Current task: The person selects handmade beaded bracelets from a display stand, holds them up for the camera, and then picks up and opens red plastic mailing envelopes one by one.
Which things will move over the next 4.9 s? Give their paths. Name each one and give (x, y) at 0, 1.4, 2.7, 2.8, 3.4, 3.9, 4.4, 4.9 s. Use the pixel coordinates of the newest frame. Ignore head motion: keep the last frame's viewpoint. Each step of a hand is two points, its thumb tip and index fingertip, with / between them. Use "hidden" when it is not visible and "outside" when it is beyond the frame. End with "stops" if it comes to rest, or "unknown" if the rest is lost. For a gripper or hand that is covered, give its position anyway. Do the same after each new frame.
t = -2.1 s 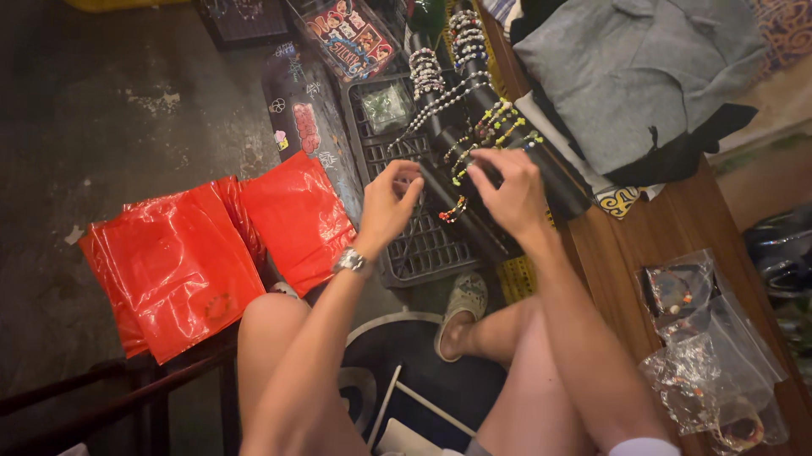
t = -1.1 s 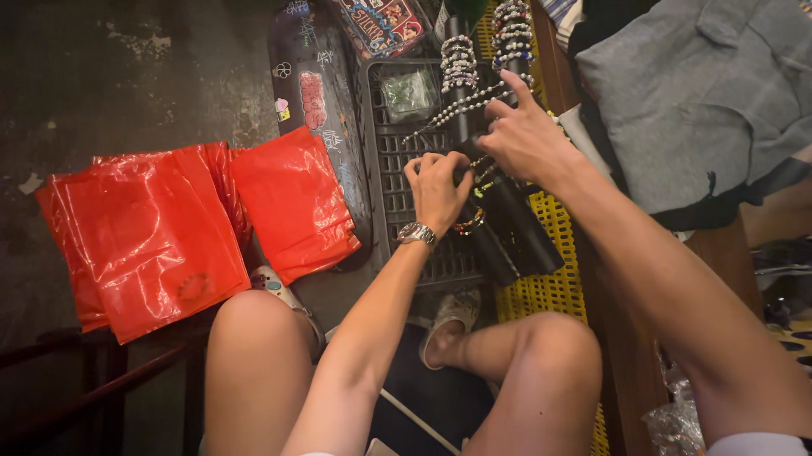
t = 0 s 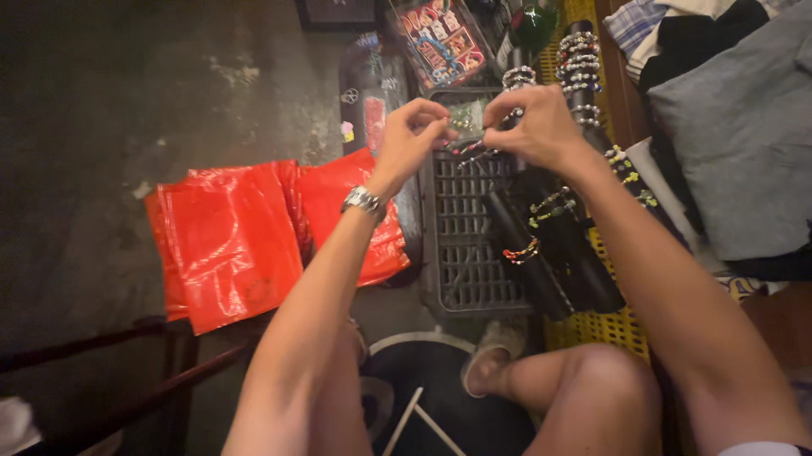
multicolored beaded bracelet: (467, 139) (458, 265) (463, 281) (468, 282) (469, 265) (470, 258) (462, 250) (467, 256)
left hand: (446, 123)/(448, 120) (441, 250)/(446, 237) (473, 282)/(472, 239) (474, 279)/(479, 252) (464, 256)/(465, 239) (450, 244)/(453, 232) (440, 234)/(444, 223) (458, 247)/(461, 232)
right hand: (489, 133)/(484, 128) (480, 255)/(483, 237) (473, 264)/(480, 236) (475, 261)/(480, 235) (474, 261)/(476, 244) (488, 250)/(490, 236) (480, 246)/(482, 227) (483, 254)/(487, 226)

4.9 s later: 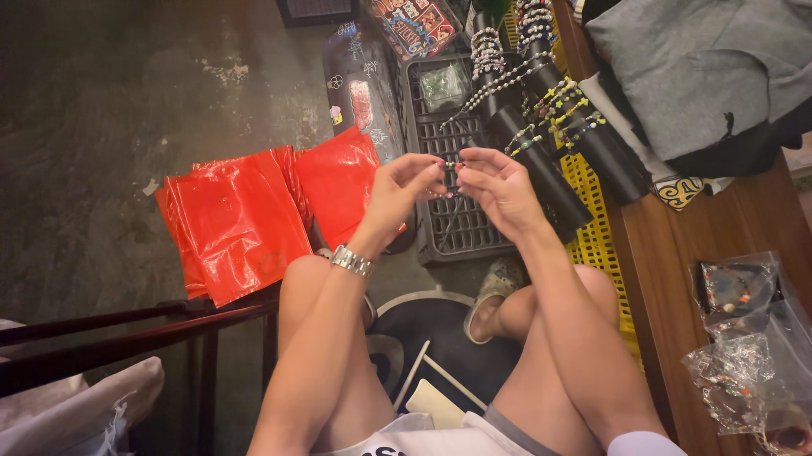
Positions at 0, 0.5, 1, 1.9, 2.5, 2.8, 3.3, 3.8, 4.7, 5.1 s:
multicolored beaded bracelet: (449, 179) (450, 178) (450, 178) (443, 171) (454, 176) (450, 179) (446, 175) (423, 175) (429, 169) (427, 167)
left hand: (440, 169)/(442, 158) (429, 160)/(437, 157) (424, 160)/(435, 159) (426, 161)/(429, 149) (453, 180)/(447, 161) (437, 165)/(440, 160) (430, 162)/(435, 157) (393, 144)/(440, 160) (345, 138)/(437, 137) (363, 133)/(435, 133)
right hand: (462, 175)/(464, 153) (471, 165)/(467, 154) (471, 163)/(466, 155) (451, 184)/(452, 162) (464, 167)/(459, 161) (464, 167)/(459, 162) (469, 164)/(462, 152) (420, 202)/(423, 170) (466, 160)/(465, 156) (447, 171)/(459, 169)

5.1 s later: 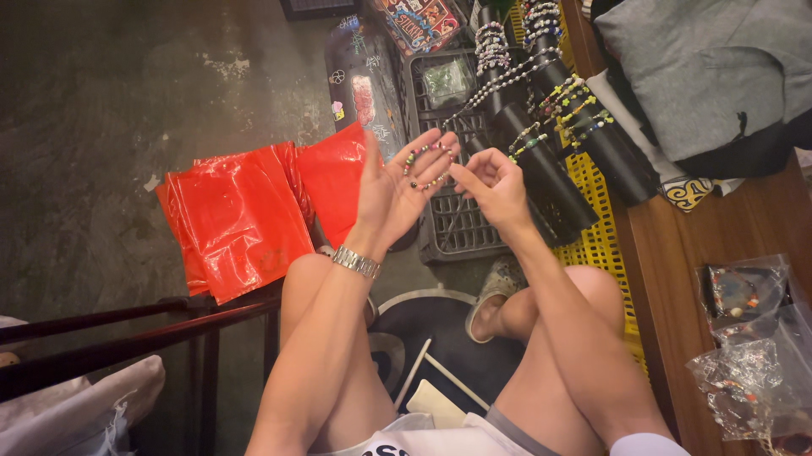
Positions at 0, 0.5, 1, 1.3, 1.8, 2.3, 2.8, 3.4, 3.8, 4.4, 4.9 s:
multicolored beaded bracelet: (430, 166) (442, 163) (447, 161) (446, 165) (448, 164) (447, 162) (462, 170) (438, 178) (422, 195) (429, 177) (454, 163)
red plastic mailing envelope: (334, 182) (334, 182) (334, 182) (334, 182) (334, 182) (334, 182) (334, 182) (334, 182) (340, 173) (343, 168) (359, 157)
left hand: (365, 131)/(438, 130) (429, 151)/(438, 131) (421, 146)/(426, 139) (423, 149)/(429, 142) (424, 151)/(429, 144) (420, 148)/(426, 142) (393, 144)/(401, 145) (380, 177)/(352, 177) (376, 188)/(350, 179) (347, 180)/(345, 176) (332, 159)/(328, 150)
right hand: (451, 169)/(463, 167) (464, 159)/(464, 152) (468, 157)/(468, 152) (461, 160)/(461, 155) (462, 159)/(462, 153) (467, 158)/(466, 153) (487, 150)/(479, 156) (460, 159)/(448, 161) (446, 175)/(431, 178) (449, 161)/(439, 165) (473, 146)/(463, 147)

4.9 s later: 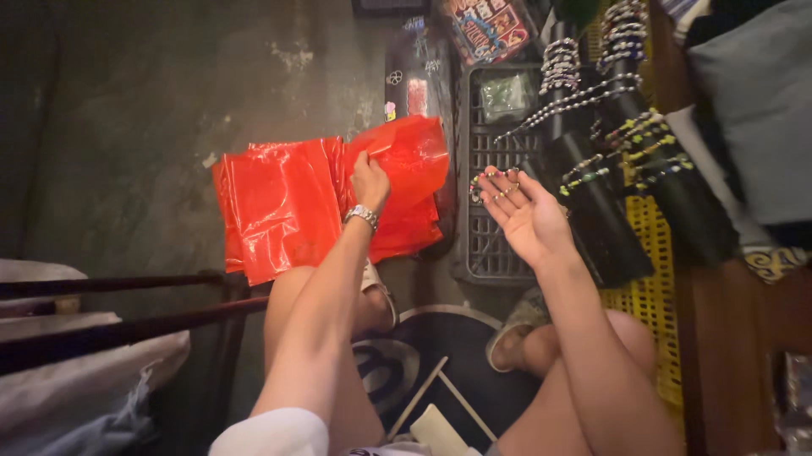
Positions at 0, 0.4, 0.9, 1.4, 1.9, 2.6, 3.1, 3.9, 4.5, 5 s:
multicolored beaded bracelet: (496, 186) (533, 186) (490, 184) hidden hidden hidden hidden hidden hidden hidden
red plastic mailing envelope: (398, 167) (416, 172) (423, 205) (447, 210) (411, 211) (436, 215) (440, 198) (431, 216) (508, 120) (515, 182)
left hand: (374, 161)/(372, 152) (359, 166)/(368, 153) (410, 188)/(399, 169) (452, 227)/(458, 192) (446, 227)/(453, 196) (404, 188)/(411, 166) (363, 155)/(375, 132) (340, 139)/(368, 130) (421, 153)/(425, 134) (422, 168)/(419, 129)
right hand: (520, 171)/(508, 172) (559, 177)/(548, 175) (513, 182)/(503, 169) (451, 177)/(446, 170) (430, 175)/(423, 170) (414, 164)/(409, 159) (576, 176)/(590, 136) (498, 230)/(497, 184) (577, 165)/(581, 148) (603, 170)/(611, 140)

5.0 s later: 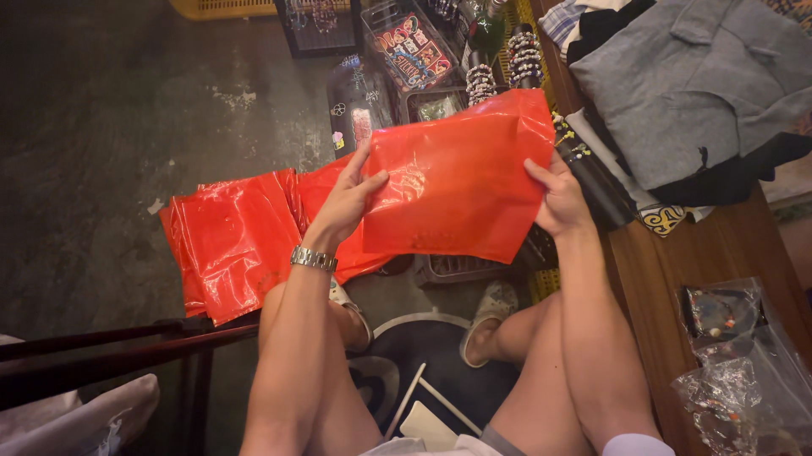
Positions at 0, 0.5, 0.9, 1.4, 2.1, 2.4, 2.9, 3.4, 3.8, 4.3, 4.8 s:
red plastic mailing envelope: (459, 180) (460, 177) (451, 176) (364, 125) (259, 236) (242, 249) stops
left hand: (378, 178)/(370, 146) (389, 178)/(372, 126) (382, 176)/(357, 125) (301, 138)/(276, 84) (230, 260)/(206, 241) (207, 276)/(191, 271) (226, 245)/(196, 244) (334, 140)/(316, 123) (430, 194)/(426, 181) (465, 197)/(463, 185) (479, 186)/(478, 175)
right hand: (527, 161)/(529, 136) (527, 165)/(529, 134) (509, 172)/(512, 140) (415, 138)/(422, 100) (296, 224)/(302, 193) (290, 238)/(284, 220) (307, 218)/(307, 210) (367, 159)/(363, 145) (466, 187)/(465, 175) (495, 200)/(495, 187) (525, 168)/(525, 161)

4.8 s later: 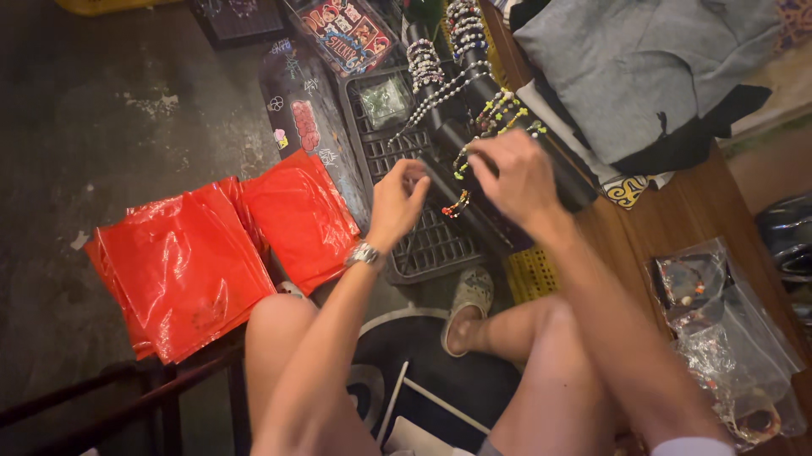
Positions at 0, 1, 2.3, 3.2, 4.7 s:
green and white beaded bracelet: (462, 157) (461, 160) (397, 141) (412, 188) (396, 187)
left hand: (426, 180)/(423, 168) (452, 168)/(451, 161) (363, 135)/(369, 122) (382, 176)/(394, 158) (380, 166)/(386, 156)
right hand: (471, 157)/(470, 149) (469, 148)/(472, 143) (426, 121)/(418, 113) (442, 172)/(430, 161) (416, 191)/(416, 156)

